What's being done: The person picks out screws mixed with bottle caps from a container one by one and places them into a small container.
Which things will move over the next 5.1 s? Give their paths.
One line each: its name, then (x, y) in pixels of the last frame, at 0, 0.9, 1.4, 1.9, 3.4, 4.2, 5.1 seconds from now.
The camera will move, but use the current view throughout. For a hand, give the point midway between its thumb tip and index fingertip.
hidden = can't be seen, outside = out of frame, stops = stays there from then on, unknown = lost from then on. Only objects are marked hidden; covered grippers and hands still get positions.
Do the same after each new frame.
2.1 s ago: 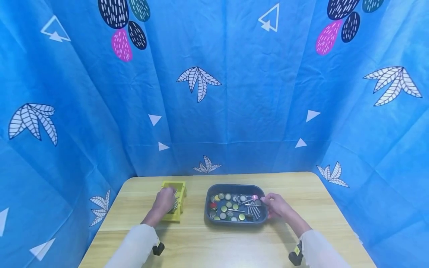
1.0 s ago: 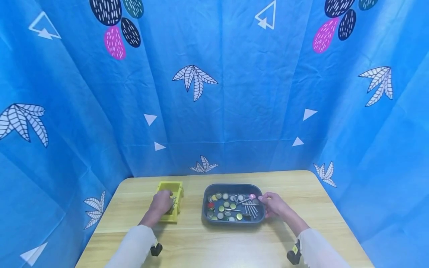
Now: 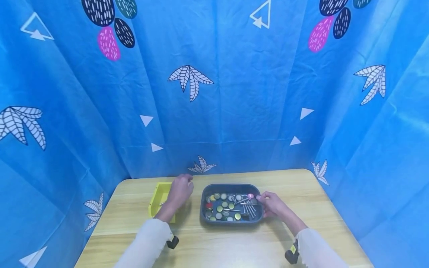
left hand: (189, 181) (234, 191) (245, 201) (251, 203) (246, 201) (230, 197) (204, 196)

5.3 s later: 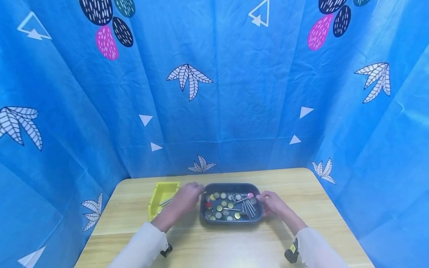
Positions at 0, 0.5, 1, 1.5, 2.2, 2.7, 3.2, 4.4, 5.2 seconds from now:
long silver screw: (204, 192) (187, 191) (175, 190) (171, 196) (169, 201) hidden hidden hidden hidden
left hand: (197, 194) (181, 192) (170, 190) (164, 197) (165, 202) (168, 195) (176, 183) (230, 203) (232, 208)

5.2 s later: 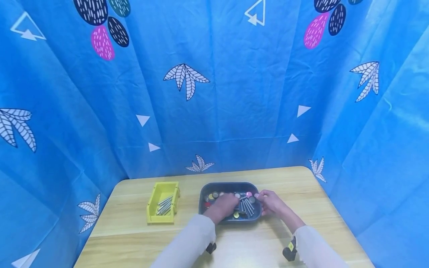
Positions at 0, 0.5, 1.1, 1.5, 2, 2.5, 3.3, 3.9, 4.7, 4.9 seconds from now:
long silver screw: hidden hidden hidden hidden hidden (192, 196) (170, 197) (169, 203) hidden hidden
left hand: (230, 208) (230, 208) (227, 205) (219, 198) (205, 197) (186, 197) (166, 198) (166, 204) (167, 197) (167, 194)

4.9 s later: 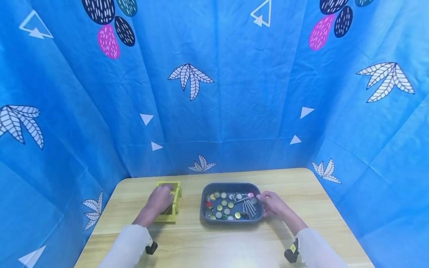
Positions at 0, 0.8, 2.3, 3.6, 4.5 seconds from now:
left hand: (169, 192) (201, 186) (236, 201) (226, 200) (200, 195)

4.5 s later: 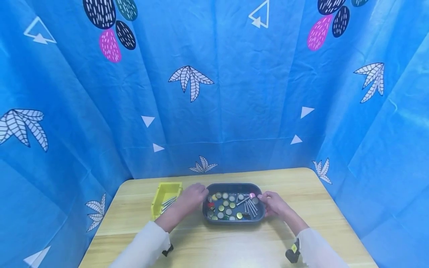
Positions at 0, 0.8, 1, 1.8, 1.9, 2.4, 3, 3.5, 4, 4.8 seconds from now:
left hand: (201, 195) (170, 197) (164, 199) (167, 207) (168, 207) (168, 197) (182, 186) (212, 186) (232, 195) (243, 200)

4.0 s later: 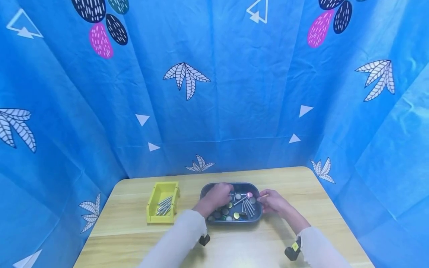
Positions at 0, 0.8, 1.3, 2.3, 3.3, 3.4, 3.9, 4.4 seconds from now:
left hand: (229, 195) (241, 200) (243, 198) (230, 197) (203, 196) (199, 196) (178, 196) (164, 197)

